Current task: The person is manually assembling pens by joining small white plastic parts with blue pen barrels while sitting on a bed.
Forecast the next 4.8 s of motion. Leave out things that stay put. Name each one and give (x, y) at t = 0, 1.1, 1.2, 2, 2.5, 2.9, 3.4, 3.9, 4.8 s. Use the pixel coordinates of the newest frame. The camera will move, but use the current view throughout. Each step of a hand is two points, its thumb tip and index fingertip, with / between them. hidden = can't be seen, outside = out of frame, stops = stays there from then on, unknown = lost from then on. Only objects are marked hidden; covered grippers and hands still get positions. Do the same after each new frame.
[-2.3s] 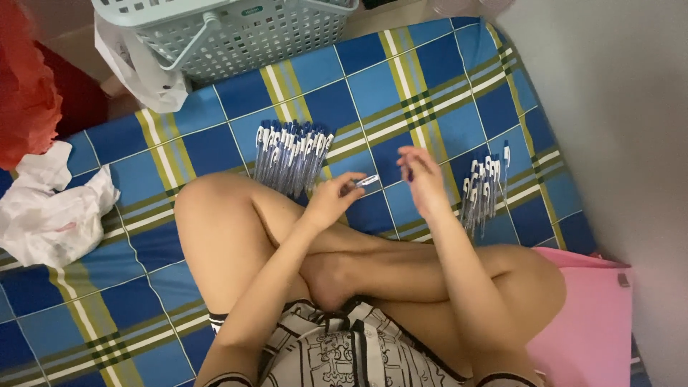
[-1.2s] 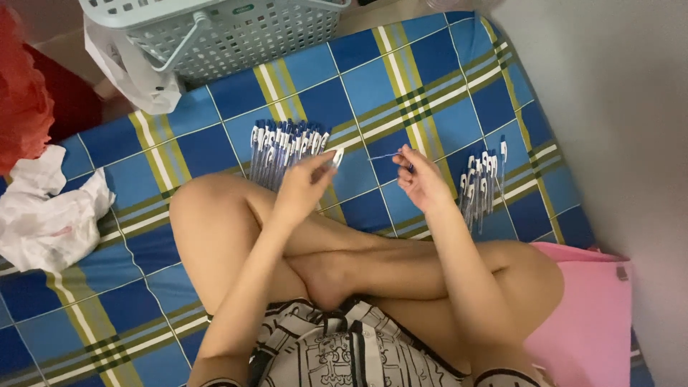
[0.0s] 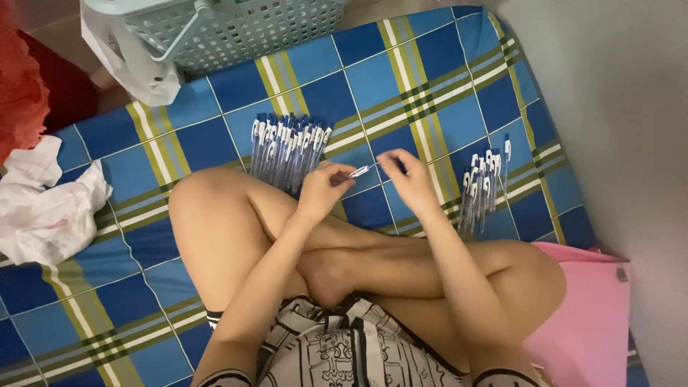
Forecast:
clear pen with white clip and blue top: (350, 175) (358, 187) (359, 189) (276, 143) hidden hidden hidden hidden hidden
clear pen with white clip and blue top: (507, 160) (507, 160) (507, 160) (504, 161) (425, 161) (354, 187) (358, 184) (356, 174) (326, 165)
left hand: (353, 182)/(355, 170) (354, 192)/(361, 183) (356, 192)/(362, 184) (294, 157)/(283, 142) (353, 174)/(350, 166) (364, 184)/(363, 179) (364, 182)/(372, 178) (351, 172)/(357, 172) (333, 167)/(335, 158)
right hand: (380, 159)/(380, 158) (373, 175)/(382, 200) (370, 178)/(383, 209) (514, 177)/(517, 181) (424, 179)/(427, 171) (368, 178)/(368, 168) (385, 158)/(385, 159) (377, 166)/(370, 169) (403, 148)/(398, 153)

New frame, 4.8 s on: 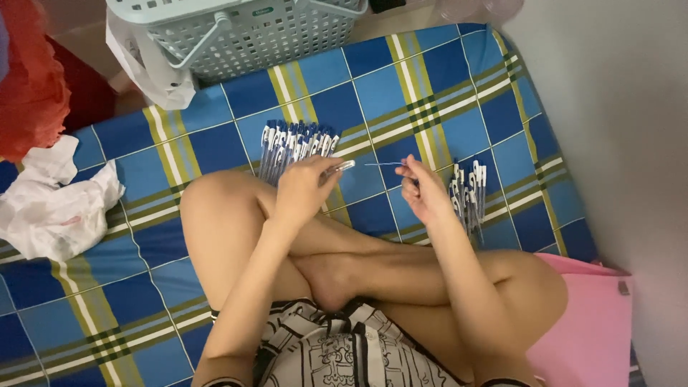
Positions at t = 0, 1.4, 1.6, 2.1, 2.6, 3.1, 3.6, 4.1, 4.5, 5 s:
clear pen with white clip and blue top: (334, 170) (347, 187) (346, 188) (349, 189) (358, 195) (364, 199) (359, 197) (301, 161) (281, 155) hidden
clear pen with white clip and blue top: hidden hidden hidden hidden hidden hidden hidden hidden (462, 193) (366, 212)
left hand: (340, 173)/(343, 164) (356, 190)/(356, 180) (354, 191)/(357, 182) (355, 193)/(359, 184) (366, 200)/(367, 190) (370, 206)/(370, 194) (364, 202)/(367, 190) (312, 157)/(311, 150) (299, 156)/(287, 142) (367, 219)/(373, 205)
right hand: (408, 156)/(403, 161) (409, 154)/(406, 167) (402, 156)/(402, 166) (395, 160)/(397, 169) (386, 166)/(375, 162) (385, 167)/(374, 167) (386, 186)/(376, 188) (457, 194)/(464, 194) (459, 195)/(467, 188) (388, 196)/(393, 198)

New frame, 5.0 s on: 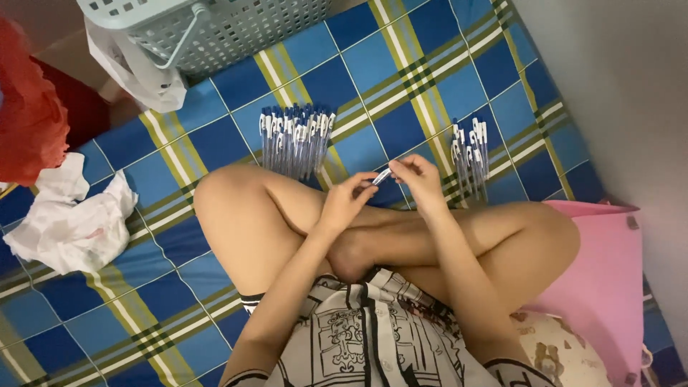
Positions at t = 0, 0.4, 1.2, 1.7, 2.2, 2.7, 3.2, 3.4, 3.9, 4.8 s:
clear pen with white clip and blue top: (373, 183) (372, 182) (366, 163) (345, 167) (358, 174) (368, 182) (371, 177) (373, 180) (375, 176) (278, 137)
left hand: (374, 189)/(378, 175) (372, 186)/(375, 179) (354, 157)/(360, 166) (348, 171)/(349, 163) (364, 180)/(360, 171) (370, 187)/(373, 175) (374, 185)/(375, 172) (377, 186)/(378, 175) (376, 184)/(377, 172) (288, 139)/(279, 129)
right hand: (392, 164)/(397, 166) (427, 145)/(421, 148) (389, 158)/(383, 166) (413, 144)/(405, 151) (411, 145)/(404, 158) (401, 150)/(402, 159) (410, 161)/(389, 148) (415, 146)/(398, 137) (392, 162)/(387, 155) (457, 151)/(464, 152)

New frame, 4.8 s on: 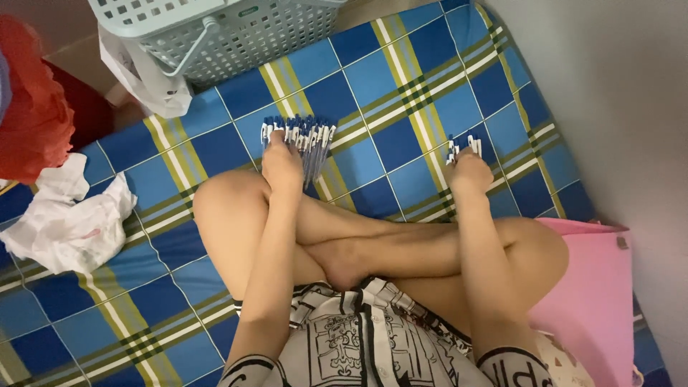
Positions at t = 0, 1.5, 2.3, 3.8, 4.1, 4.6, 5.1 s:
clear pen with white clip and blue top: (458, 163) (367, 179) (352, 169) (362, 190) (378, 195) (379, 190) (369, 185)
left hand: (289, 148)/(281, 137) (365, 182)/(368, 175) (352, 171)/(356, 161) (365, 196)/(368, 182) (376, 205)/(381, 189) (382, 203)/(384, 185) (363, 188)/(372, 179)
right hand: (453, 166)/(460, 167) (394, 163)/(385, 167) (413, 149)/(402, 160) (407, 157)/(393, 151) (400, 160)/(386, 159) (395, 160)/(379, 163) (384, 172)/(379, 198)

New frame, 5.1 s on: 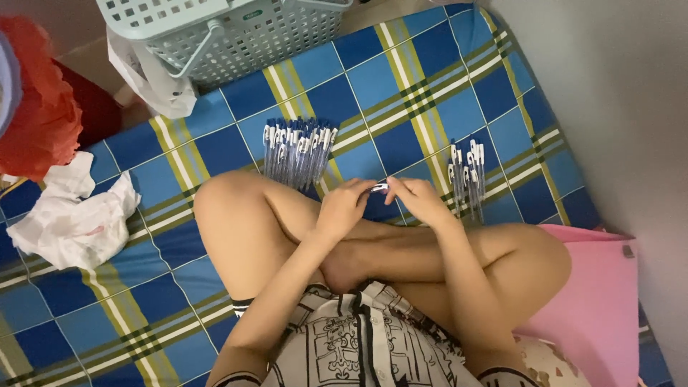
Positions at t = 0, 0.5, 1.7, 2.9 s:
clear pen with white clip and blue top: (374, 189) (266, 149) hidden hidden
clear pen with white clip and blue top: hidden (459, 171) (374, 192) (355, 159)
left hand: (367, 192)/(377, 183) (275, 146)/(267, 139) (376, 199)/(380, 188) (353, 162)/(358, 157)
right hand: (388, 176)/(384, 203) (445, 182)/(459, 174) (430, 147)/(424, 153) (414, 155)/(408, 155)

